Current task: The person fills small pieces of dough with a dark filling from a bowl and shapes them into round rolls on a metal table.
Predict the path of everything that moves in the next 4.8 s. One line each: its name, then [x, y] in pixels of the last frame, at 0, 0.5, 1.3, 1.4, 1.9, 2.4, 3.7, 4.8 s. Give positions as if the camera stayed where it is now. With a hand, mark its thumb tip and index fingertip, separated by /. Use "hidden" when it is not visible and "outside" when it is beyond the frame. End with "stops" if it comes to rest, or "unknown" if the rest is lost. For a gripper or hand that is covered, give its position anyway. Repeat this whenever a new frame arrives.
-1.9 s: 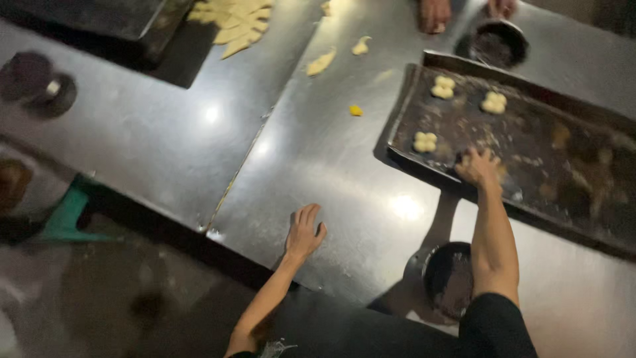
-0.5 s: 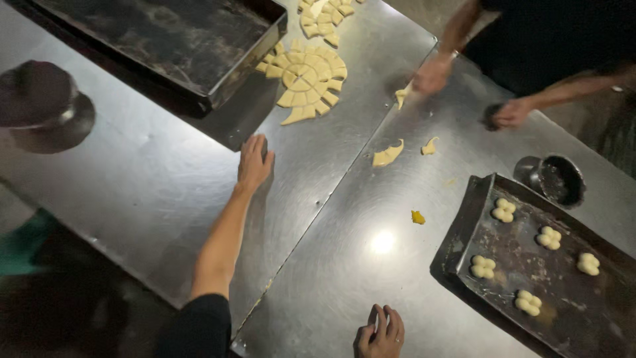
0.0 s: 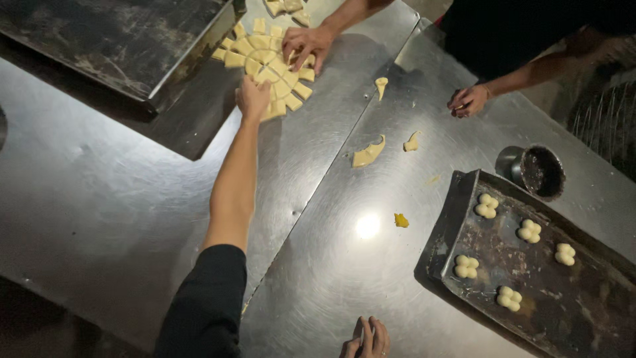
small dough piece: hidden hidden hidden hidden hidden outside hidden [358, 337]
left hand: [270, 83]/[252, 77] [284, 84]/[269, 73] [441, 287]/[459, 245] [427, 343]/[437, 307] [368, 342]/[358, 326] outside outside outside
right hand: [361, 335]/[364, 318] [359, 335]/[363, 317] [379, 351]/[387, 334] [394, 352]/[403, 338] [382, 348]/[389, 331] outside outside outside

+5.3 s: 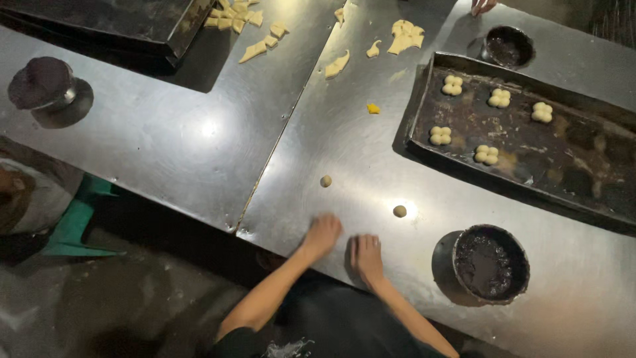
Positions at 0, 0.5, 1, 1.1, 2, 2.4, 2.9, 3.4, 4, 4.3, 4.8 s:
small dough piece: [399, 211] [399, 211] [399, 211] [399, 211] [414, 229] [424, 249] [441, 253] [459, 256] [417, 229] [401, 227] [374, 210]
small dough piece: [323, 216] [314, 209] [305, 202] [306, 200] [317, 182] stops
small dough piece: hidden hidden [390, 231] [383, 229] [320, 204] stops
left hand: [339, 232]/[335, 226] [314, 222]/[313, 216] [310, 202]/[307, 194] [325, 189]/[324, 181] [407, 230]/[408, 223] [418, 249]/[419, 244] [433, 248]/[432, 239] [440, 247]/[445, 235] [416, 232]/[423, 211] [391, 223]/[396, 211] [371, 218]/[374, 199]
right hand: [357, 240]/[359, 237] [373, 235]/[372, 230] [379, 229]/[388, 224] [370, 210]/[375, 204] [412, 235]/[417, 221] [433, 254]/[427, 243] [462, 251]/[463, 243] [467, 260]/[461, 250] [420, 239]/[421, 227] [406, 230]/[409, 225] [379, 214]/[382, 209]

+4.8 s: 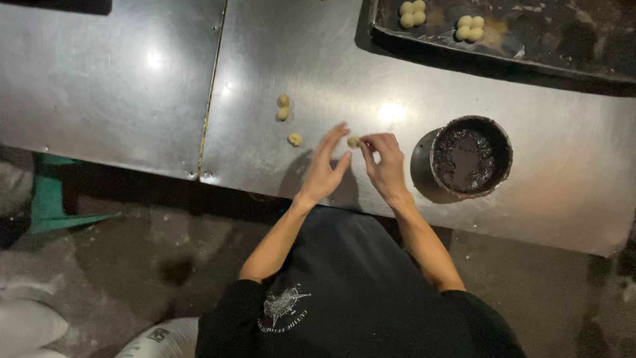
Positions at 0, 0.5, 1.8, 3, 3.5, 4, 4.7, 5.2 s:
small dough piece: [353, 142] hidden hidden [366, 131] stops
small dough piece: [294, 139] [294, 139] [355, 145] [450, 176] [410, 154] [359, 162] [318, 151] [336, 152]
left hand: [348, 155]/[347, 132] [286, 167]/[283, 156] [352, 149]/[353, 141] [434, 173]/[438, 153] [391, 145]/[402, 133] [354, 164]/[359, 149] [257, 160]/[257, 150] [256, 156]/[259, 149]
right hand: [358, 147]/[360, 140] [347, 151]/[348, 147] [357, 155]/[357, 135] [464, 174]/[461, 168] [421, 170]/[430, 149] [370, 161]/[372, 152] [323, 158]/[318, 152] [316, 147]/[311, 144]

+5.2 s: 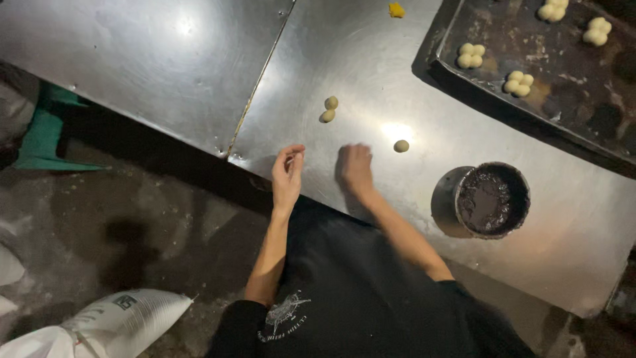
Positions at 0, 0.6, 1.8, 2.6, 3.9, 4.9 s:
small dough piece: [327, 115] [340, 127] [478, 219] [449, 212] [351, 160] hidden
small dough piece: [366, 167] [385, 173] [402, 167] stops
left hand: [300, 156]/[302, 150] [341, 133]/[334, 130] [452, 216]/[450, 204] [451, 204]/[454, 194] [355, 172]/[353, 151] [300, 121]/[300, 111]
right hand: [351, 159]/[347, 155] [384, 176]/[396, 170] [487, 231]/[485, 220] [471, 218]/[465, 209] [363, 166]/[364, 158] [345, 160]/[344, 155]

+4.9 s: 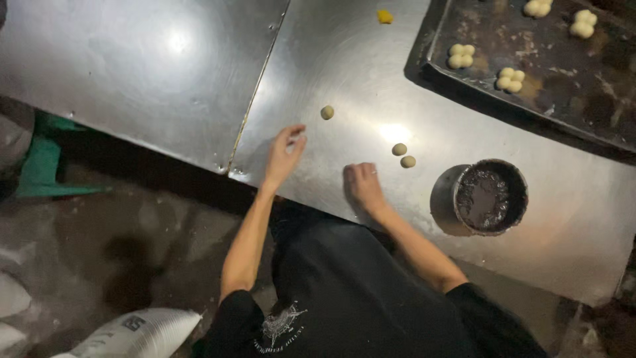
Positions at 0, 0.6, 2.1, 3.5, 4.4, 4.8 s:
small dough piece: [327, 112] [353, 144] [471, 240] [373, 192] hidden hidden
small dough piece: hidden [394, 175] [387, 186] stops
left hand: [303, 137]/[302, 127] [357, 148]/[352, 138] [454, 232]/[454, 227] [367, 195]/[371, 186] [261, 163]/[259, 152] [258, 167]/[258, 159]
right hand: [349, 174]/[348, 169] [403, 179]/[414, 177] [482, 244]/[478, 237] [377, 199]/[381, 193] [312, 164]/[313, 160] [322, 168]/[321, 165]

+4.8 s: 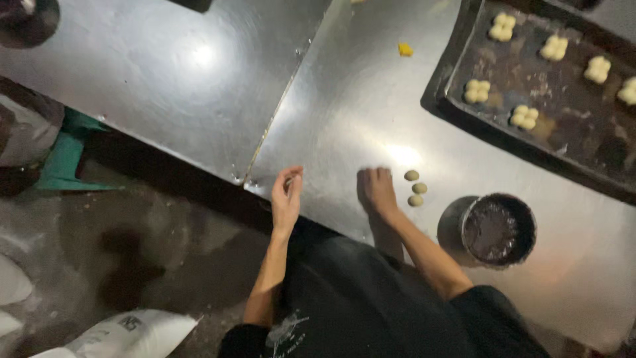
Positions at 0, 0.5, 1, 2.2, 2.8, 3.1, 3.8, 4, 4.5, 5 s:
four-lobed dough roll: [524, 117] [524, 117] [524, 117] [524, 117] [524, 117] [524, 117] [524, 117] [524, 117] [537, 119] [566, 129]
small dough piece: hidden hidden [406, 191] [428, 202] [410, 198] [415, 200] [509, 170] [536, 161] [602, 141] [602, 141]
small dough piece: [411, 175] [411, 175] [411, 175] [416, 203] [405, 197] hidden hidden hidden [616, 144] [616, 144]
small dough piece: [415, 200] [415, 200] [415, 200] [403, 205] [395, 200] hidden hidden hidden [600, 148] [600, 148]
small dough piece: [419, 188] [419, 188] [419, 188] [413, 209] [402, 204] hidden hidden hidden [610, 153] [610, 153]
left hand: [299, 178]/[300, 170] [356, 194]/[357, 187] [404, 196]/[400, 174] [411, 212]/[425, 195] [402, 208]/[411, 189] [376, 197]/[374, 181] [376, 196]/[378, 187] [376, 194]/[378, 185] stops
right hand: [355, 183]/[355, 180] [391, 170]/[398, 166] [460, 225]/[456, 223] [424, 218]/[428, 200] [404, 212]/[409, 192] [390, 206]/[402, 192] [577, 147]/[584, 140] [561, 142]/[573, 133] [518, 122]/[522, 113] [506, 115]/[524, 95]

